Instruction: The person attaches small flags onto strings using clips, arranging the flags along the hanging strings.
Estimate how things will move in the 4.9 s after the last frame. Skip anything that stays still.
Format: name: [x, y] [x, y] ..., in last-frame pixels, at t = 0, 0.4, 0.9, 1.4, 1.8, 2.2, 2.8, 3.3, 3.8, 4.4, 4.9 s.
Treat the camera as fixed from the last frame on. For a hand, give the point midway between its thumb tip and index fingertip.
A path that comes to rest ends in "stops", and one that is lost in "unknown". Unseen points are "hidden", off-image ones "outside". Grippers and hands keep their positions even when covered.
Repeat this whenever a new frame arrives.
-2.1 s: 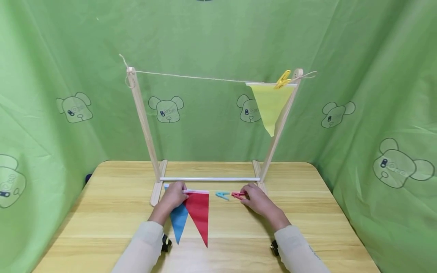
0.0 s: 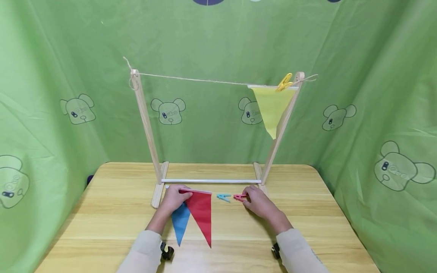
red triangular flag: [202, 211] [202, 210] [202, 209] [202, 209] [202, 207] [202, 205] [203, 202] [204, 195] [205, 192] [206, 187] [208, 179]
red clothespin: [240, 197] [239, 196] [239, 192] [240, 190] [240, 188] [239, 186] [240, 183] [239, 179] [241, 174] [241, 165] [243, 159]
left hand: [203, 192] [204, 190] [203, 189] [202, 188] [203, 187] [204, 185] [204, 182] [207, 177] [208, 174] [209, 170] [211, 165]
right hand: [253, 198] [251, 197] [250, 194] [251, 191] [252, 188] [251, 188] [253, 185] [253, 179] [254, 174] [255, 166] [257, 161]

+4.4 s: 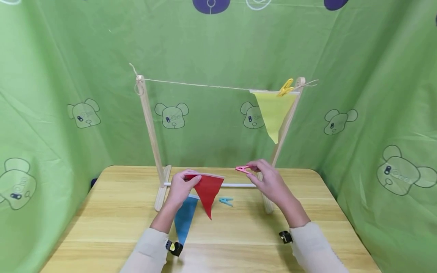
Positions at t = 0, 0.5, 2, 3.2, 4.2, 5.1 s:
red triangular flag: [208, 190] [211, 182] [215, 170] [219, 162] [220, 152] [222, 139]
red clothespin: [243, 169] [245, 163] [247, 146] [249, 138] [252, 120] [252, 109]
left hand: [212, 174] [214, 168] [218, 154] [221, 148] [221, 137] [223, 124]
right hand: [257, 170] [259, 164] [262, 147] [265, 140] [268, 123] [268, 111]

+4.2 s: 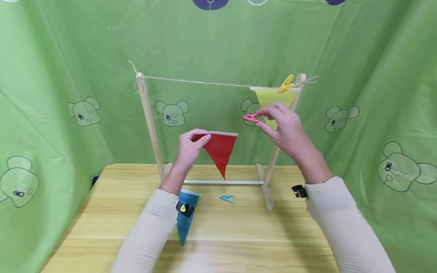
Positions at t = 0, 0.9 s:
red triangular flag: [221, 149] [222, 137]
red clothespin: [252, 118] [252, 106]
left hand: [221, 134] [223, 122]
right hand: [268, 120] [268, 108]

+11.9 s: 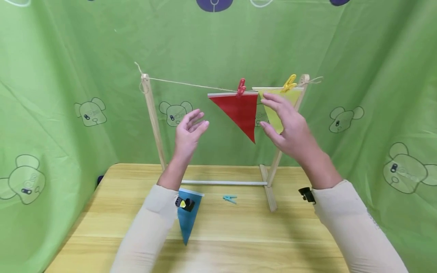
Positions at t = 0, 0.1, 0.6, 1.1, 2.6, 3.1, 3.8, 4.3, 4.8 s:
left hand: [215, 116] [215, 118] [217, 129] [215, 139] [201, 168] [197, 178] [192, 185] [191, 188] [193, 190]
right hand: [272, 112] [270, 116] [264, 135] [258, 151] [252, 180] [249, 184] [244, 192] [243, 194] [242, 196]

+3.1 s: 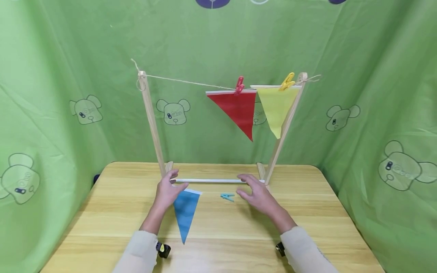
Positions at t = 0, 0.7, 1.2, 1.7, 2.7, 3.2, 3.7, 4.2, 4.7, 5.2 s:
left hand: [194, 176] [190, 184] [189, 186] [191, 189] [193, 189] [192, 186] [192, 186] [192, 188] [192, 194] [193, 192]
right hand: [247, 182] [242, 190] [241, 192] [240, 194] stops

